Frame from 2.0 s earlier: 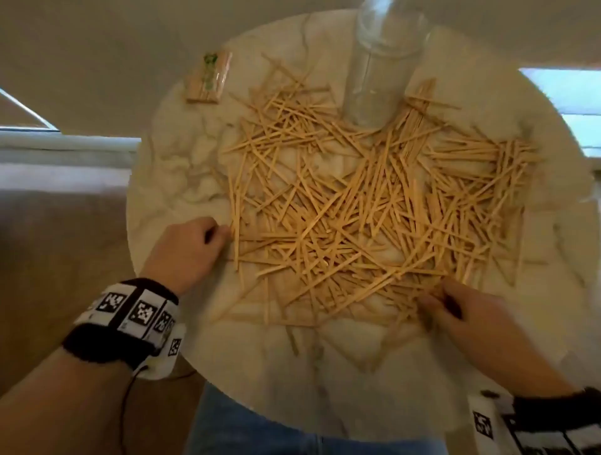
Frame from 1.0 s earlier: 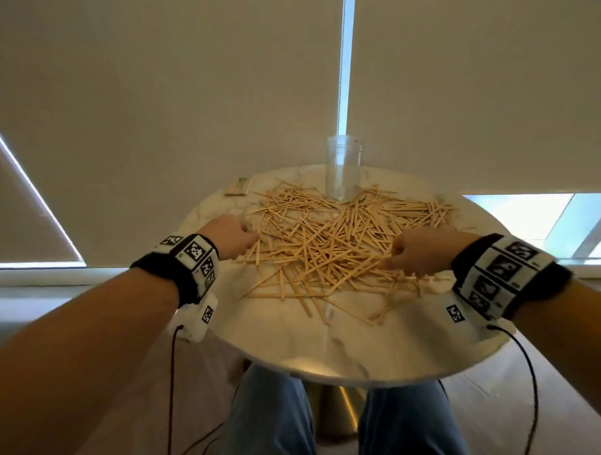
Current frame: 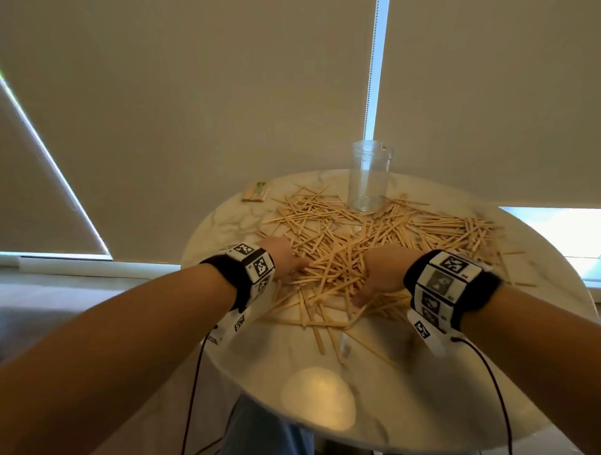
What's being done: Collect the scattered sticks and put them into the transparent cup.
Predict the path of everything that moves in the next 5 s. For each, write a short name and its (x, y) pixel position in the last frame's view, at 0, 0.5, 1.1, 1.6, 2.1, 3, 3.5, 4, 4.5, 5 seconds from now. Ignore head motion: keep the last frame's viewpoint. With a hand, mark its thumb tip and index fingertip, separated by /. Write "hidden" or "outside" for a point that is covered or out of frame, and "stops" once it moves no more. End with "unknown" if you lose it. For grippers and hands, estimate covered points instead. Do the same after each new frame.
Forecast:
bundle of wooden sticks: hidden hidden (371, 236) (377, 220) (375, 197) (327, 196) (318, 196) (326, 193) (323, 200) (333, 199)
left hand: (309, 259)/(279, 262) (297, 263)/(283, 260) (302, 219)/(294, 238) (312, 201)/(311, 213) (348, 178)/(344, 195) (342, 160)/(341, 177) (324, 176)/(322, 179) (334, 186)/(342, 188) (324, 191)/(331, 186) (337, 165)/(351, 181)
right hand: (350, 304)/(381, 285) (375, 273)/(382, 277) (384, 240)/(385, 247) (380, 226)/(375, 222) (372, 200)/(372, 202) (333, 202)/(332, 206) (343, 197)/(340, 202) (344, 192)/(342, 198) (347, 187)/(350, 197) (342, 197)/(341, 199)

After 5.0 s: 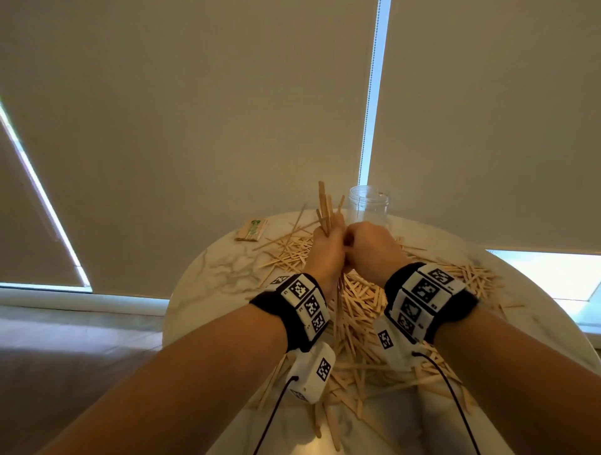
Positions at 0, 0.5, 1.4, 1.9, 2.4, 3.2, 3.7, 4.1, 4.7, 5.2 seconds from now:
bundle of wooden sticks: (332, 249) (327, 242) (309, 231) (308, 235) (308, 237) (324, 282) (285, 232) (292, 231) (318, 231) (307, 255)
left hand: (337, 215)/(351, 230) (334, 215)/(339, 226) (314, 198)/(316, 214) (312, 208)/(320, 224) (325, 220)/(325, 244) (355, 248)/(345, 271) (284, 196)/(290, 219) (293, 206)/(307, 225) (330, 214)/(340, 238) (287, 204)/(312, 223)
right hand: (341, 247)/(340, 249) (345, 209)/(353, 186) (326, 302)/(334, 314) (318, 306)/(327, 318) (340, 253)/(340, 241) (313, 195)/(316, 221) (289, 307)/(302, 287) (287, 272)/(296, 271) (315, 256)/(312, 246) (318, 279)/(325, 285)

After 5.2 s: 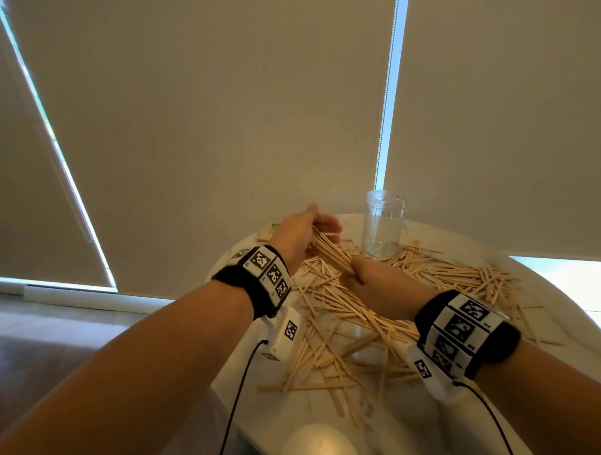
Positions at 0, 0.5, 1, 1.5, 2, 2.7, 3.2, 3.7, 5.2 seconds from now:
bundle of wooden sticks: (329, 251) (348, 263) (354, 253) (379, 188) (388, 195) (385, 233) stops
left hand: (311, 203)/(333, 221) (358, 244)/(335, 256) (343, 220)/(334, 250) (358, 172)/(361, 191) (389, 213)/(373, 202) (362, 259)/(350, 257) (346, 342)/(303, 348) (349, 326)/(326, 315) (338, 322)/(332, 316)
right hand: (340, 273)/(346, 279) (339, 287)/(360, 288) (338, 264)/(363, 263) (382, 195)/(399, 199) (380, 192)/(407, 186) (375, 221)/(388, 225) (408, 347)/(468, 362) (365, 335)/(408, 342) (388, 317)/(393, 313)

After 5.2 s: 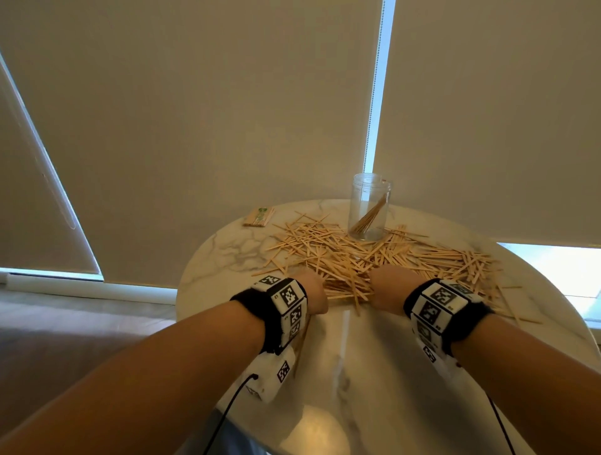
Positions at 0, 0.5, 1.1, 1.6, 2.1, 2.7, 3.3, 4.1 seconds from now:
bundle of wooden sticks: (352, 287) (347, 273) (350, 226) (327, 220) (325, 213) (351, 266) (327, 230) (335, 217)
left hand: (319, 301)/(314, 296) (311, 260)/(310, 265) (371, 196)/(353, 224) (329, 202)/(337, 211) (325, 193)/(335, 204) (389, 230)/(373, 252) (326, 198)/(328, 204) (342, 191)/(337, 202)
right hand: (369, 297)/(375, 293) (378, 285)/(380, 287) (352, 245)/(349, 253) (344, 249)/(345, 235) (339, 257)/(342, 263) (360, 187)/(352, 212) (326, 285)/(335, 272) (341, 241)/(339, 243)

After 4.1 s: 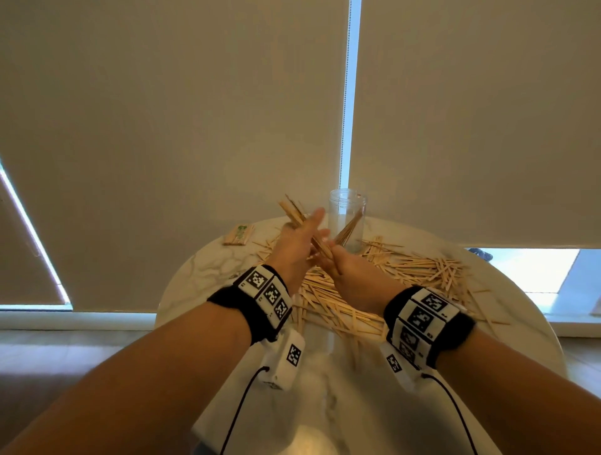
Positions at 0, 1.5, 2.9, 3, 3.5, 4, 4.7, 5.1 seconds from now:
bundle of wooden sticks: (314, 235) (347, 259) (347, 216) (349, 225) (345, 223) hidden hidden hidden
left hand: (319, 210)/(315, 221) (352, 227)/(332, 258) (357, 214)/(335, 199) (354, 214)/(333, 197) (341, 233)/(321, 228) (304, 286)/(270, 293) (316, 300)/(291, 300) (308, 295)/(299, 293)
right hand: (321, 258)/(320, 260) (333, 271)/(340, 250) (346, 205)/(349, 202) (351, 207)/(349, 204) (350, 190)/(357, 198) (342, 278)/(366, 274) (347, 292)/(366, 284) (359, 296)/(370, 288)

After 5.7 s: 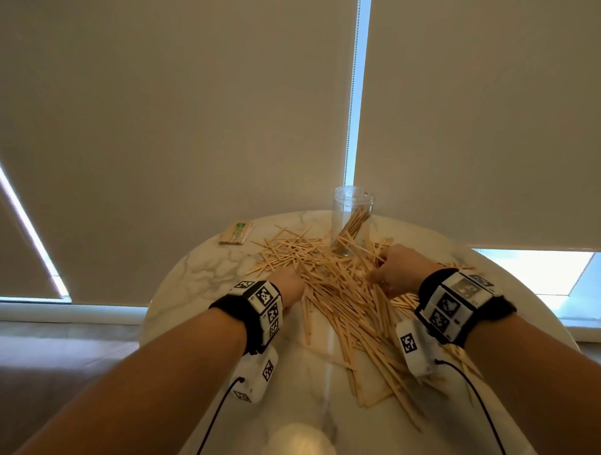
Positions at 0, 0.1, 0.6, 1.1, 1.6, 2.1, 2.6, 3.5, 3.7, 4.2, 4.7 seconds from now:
bundle of wooden sticks: (377, 281) (373, 272) (342, 253) (313, 253) (306, 247) (306, 232) (315, 226) (333, 250) (335, 253) (339, 252) (306, 227)
left hand: (292, 283)/(291, 291) (291, 273)/(289, 273) (334, 223)/(324, 246) (318, 228)/(321, 235) (309, 225)/(312, 231) (315, 223)/(321, 228) (324, 220)/(327, 227) (353, 234)/(348, 248) (352, 237)/(352, 250) (365, 231)/(361, 246) (311, 206)/(312, 210)
right hand: (366, 279)/(372, 278) (362, 270)/(365, 272) (335, 255)/(335, 259) (317, 263)/(317, 257) (312, 281)/(316, 291) (319, 290)/(324, 302) (349, 254)/(350, 249) (339, 208)/(349, 173) (343, 204)/(361, 167) (354, 189)/(352, 189) (310, 265)/(330, 232)

